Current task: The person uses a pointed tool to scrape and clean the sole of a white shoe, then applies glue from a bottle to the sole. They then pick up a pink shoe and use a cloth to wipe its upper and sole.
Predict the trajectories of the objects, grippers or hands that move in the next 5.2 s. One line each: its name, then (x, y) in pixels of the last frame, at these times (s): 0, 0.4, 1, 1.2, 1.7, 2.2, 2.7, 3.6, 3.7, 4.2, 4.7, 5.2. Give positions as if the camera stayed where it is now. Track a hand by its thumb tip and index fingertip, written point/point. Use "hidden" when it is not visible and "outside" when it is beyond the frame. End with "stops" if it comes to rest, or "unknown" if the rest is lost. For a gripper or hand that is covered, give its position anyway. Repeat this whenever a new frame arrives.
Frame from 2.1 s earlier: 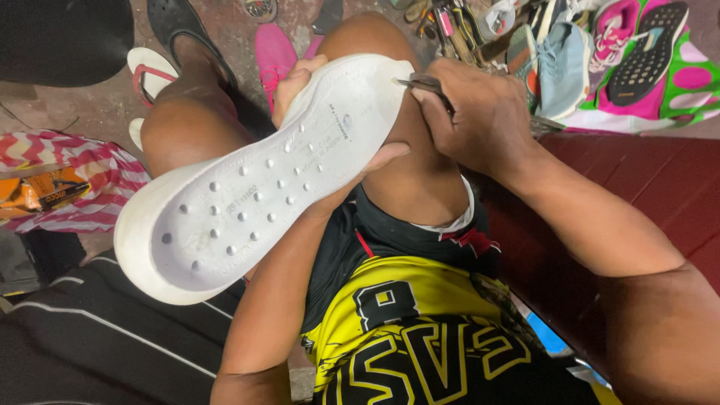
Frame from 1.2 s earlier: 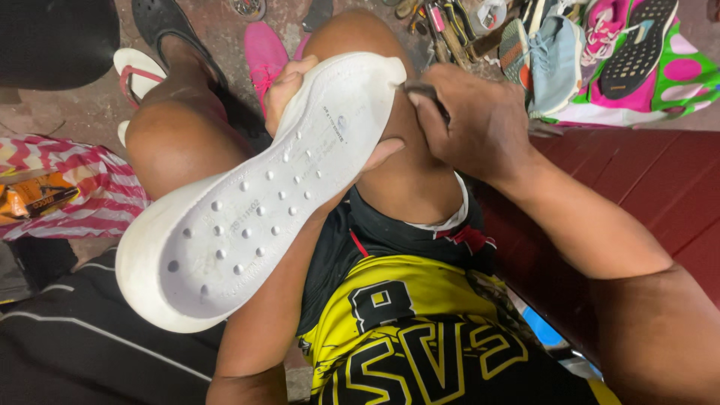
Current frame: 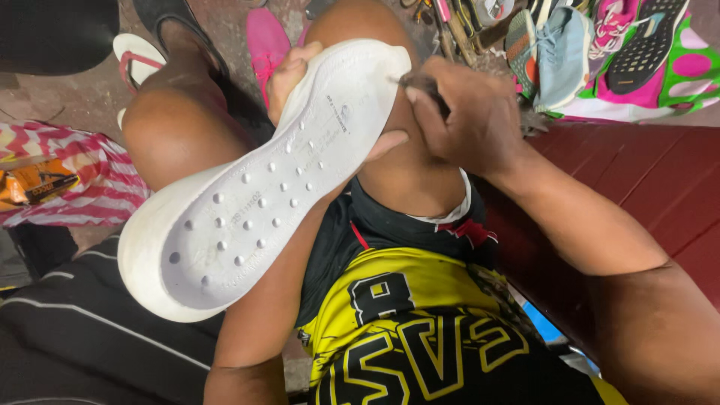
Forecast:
white shoe sole: (270, 182) (273, 183) (326, 188) (322, 164) (322, 185) (322, 184) (297, 235) (265, 224) (264, 224) (226, 139) (260, 98) (303, 63)
dark metal scissors: (425, 87) (426, 119) (469, 33) (469, 23) (446, 45) (430, 109) (459, 82) (473, 36) (468, 20) (478, 68) (453, 108) hidden
small white cloth: hidden hidden hidden hidden hidden hidden hidden hidden hidden (423, 108) (423, 108) (412, 96)
left hand: (400, 145)/(337, 63) (296, 84)/(336, 64) (355, 140)/(320, 72) (315, 113)/(299, 70) (307, 117)/(371, 107) (301, 108)/(369, 95) (290, 138)/(360, 136) (269, 134)/(339, 137) (262, 134)/(331, 133) (177, 65)/(241, 41) (241, 43)/(253, 54) (279, 51)/(286, 47)
right hand: (417, 103)/(419, 98) (418, 121)/(428, 119) (428, 65)/(440, 54) (437, 56)/(467, 28) (421, 80)/(447, 29) (418, 108)/(433, 103) (445, 88)/(459, 88) (436, 53)/(459, 60) (445, 37)/(467, 52) (468, 75)/(470, 74) (445, 104)/(456, 103) (419, 113)/(424, 104)

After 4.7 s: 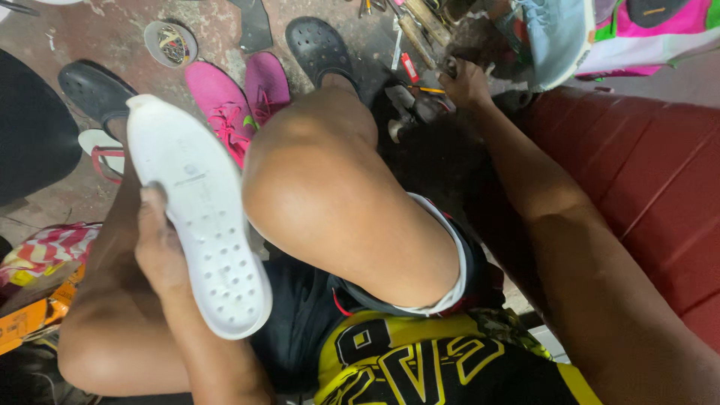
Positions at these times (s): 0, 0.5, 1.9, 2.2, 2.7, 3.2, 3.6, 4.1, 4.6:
white shoe sole: (200, 214) (254, 101) (262, 70) stops
dark metal scissors: (450, 71) hidden (432, 65) (432, 65) (432, 65) (432, 65) (432, 65) (432, 65) hidden
small white cloth: (399, 99) (390, 90) (327, 18) (322, 18) (325, 33) (325, 15) (352, 13) outside outside
left hand: (144, 188)/(172, 170) (224, 101)/(230, 90) (338, 40)/(341, 34) (337, 41)/(322, 26) (337, 43)/(333, 37) (333, 37)/(332, 29) (329, 29)/(314, 10) outside (346, 1)/outside
right hand: (437, 75)/(451, 66) (408, 97)/(411, 84) (343, 22)/(341, 21) (343, 31)/(337, 33) (353, 41)/(349, 43) (348, 29)/(339, 32) (367, 23)/(364, 23) outside outside

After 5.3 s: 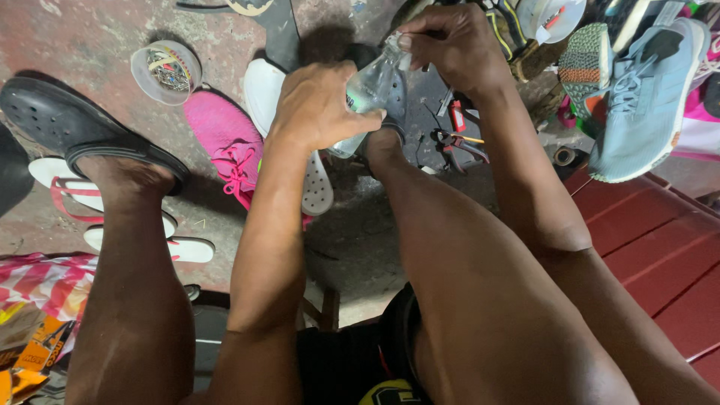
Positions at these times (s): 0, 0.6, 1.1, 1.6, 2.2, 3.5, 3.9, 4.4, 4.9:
white shoe sole: (276, 118) (276, 118) (276, 118) (276, 118) (258, 174) outside outside outside outside
small white cloth: (403, 47) (429, 21) (459, 78) (452, 101) (643, 233) hidden hidden hidden hidden
clear glass bottle: (367, 96) (383, 41) (408, 18) (412, 50) (427, 148) hidden hidden hidden hidden
left hand: (379, 118)/(348, 87) (389, 73)/(365, 10) (418, 28)/(389, 20) (263, 107)/(208, 111) (266, 184)/(200, 138) unknown
right hand: (406, 42)/(402, 36) (442, 19)/(439, 15) (463, 73)/(463, 69) (456, 105)/(458, 98) (676, 235)/(670, 215) unknown

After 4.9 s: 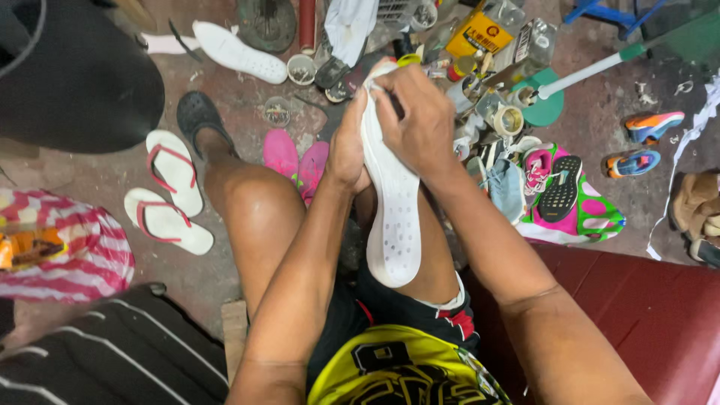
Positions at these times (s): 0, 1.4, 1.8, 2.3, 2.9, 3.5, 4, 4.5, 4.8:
small white cloth: (372, 83) (386, 57) (386, 67) (355, 79) (380, 74) (388, 84) (384, 56) (402, 69) (353, 111)
left hand: (356, 91)/(389, 75) (351, 87)/(394, 77) (342, 89)/(388, 75) (327, 95)/(375, 72) (341, 99)/(379, 75) (337, 99)/(378, 77) (333, 97)/(375, 75) stops
right hand: (378, 81)/(384, 73) (387, 69)/(397, 65) (385, 73)/(393, 65) (360, 93)/(367, 80) (376, 89)/(389, 85) (386, 88)/(397, 84) (386, 67)/(394, 61) (400, 67)/(406, 62) (360, 119)/(368, 109)

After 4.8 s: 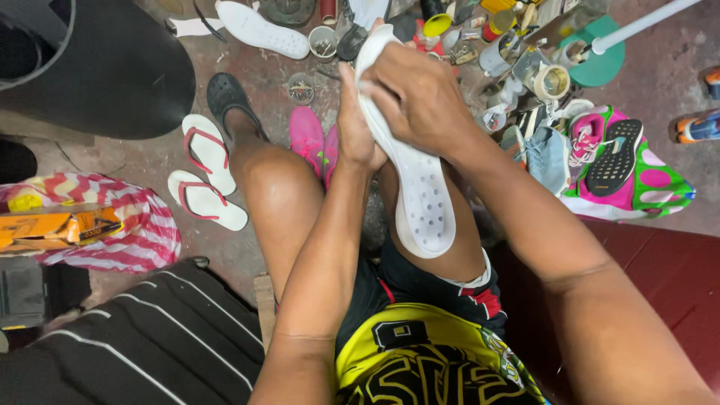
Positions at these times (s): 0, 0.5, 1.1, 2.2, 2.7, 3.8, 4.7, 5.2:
white shoe sole: (412, 155) (400, 162) (403, 160) (406, 147) (405, 154) (409, 144) (395, 108) (382, 113)
small white cloth: (362, 83) (365, 106) (362, 100) (397, 63) (366, 58) (384, 34) (422, 119) (417, 155)
left hand: (339, 70)/(392, 45) (321, 71)/(368, 32) (330, 69)/(378, 35) (337, 71)/(374, 37) (334, 80)/(375, 49) (345, 65)/(395, 42) (336, 78)/(399, 55) (315, 79)/(386, 53)
right hand: (370, 92)/(378, 81) (370, 108)/(373, 100) (365, 97)/(368, 83) (403, 73)/(410, 63) (366, 61)/(378, 56) (400, 49)/(406, 41) (429, 125)/(432, 115) (419, 159)/(423, 149)

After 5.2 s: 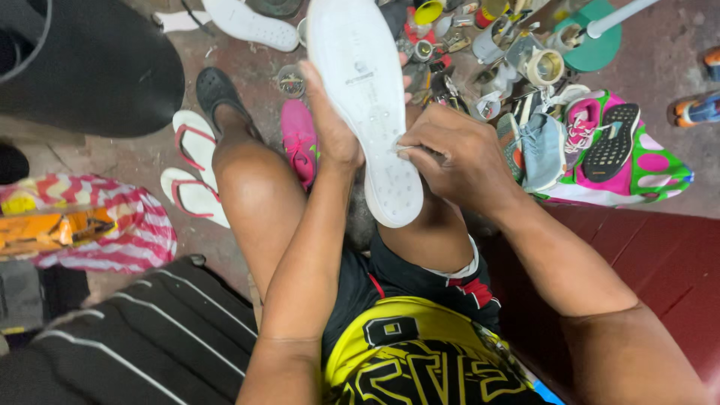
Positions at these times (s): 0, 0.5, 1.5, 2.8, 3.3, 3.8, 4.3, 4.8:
white shoe sole: (367, 104) (366, 105) (362, 112) (351, 131) (342, 108) (333, 77) (356, 87) (360, 94)
small white cloth: (402, 146) (394, 134) (400, 181) (303, 66) (457, 55) hidden hidden hidden
left hand: (295, 69)/(370, 41) (294, 64)/(372, 39) (318, 81)/(366, 63) (288, 93)/(329, 58) (271, 88)/(337, 42) (264, 65)/(345, 34) (301, 54)/(349, 43) (309, 53)/(361, 36)
right hand: (404, 151)/(408, 141) (389, 127)/(393, 117) (417, 192)/(415, 189) (313, 70)/(323, 63) (469, 63)/(463, 63) (440, 167)/(437, 164) (454, 160)/(464, 154) (456, 173)/(463, 173)

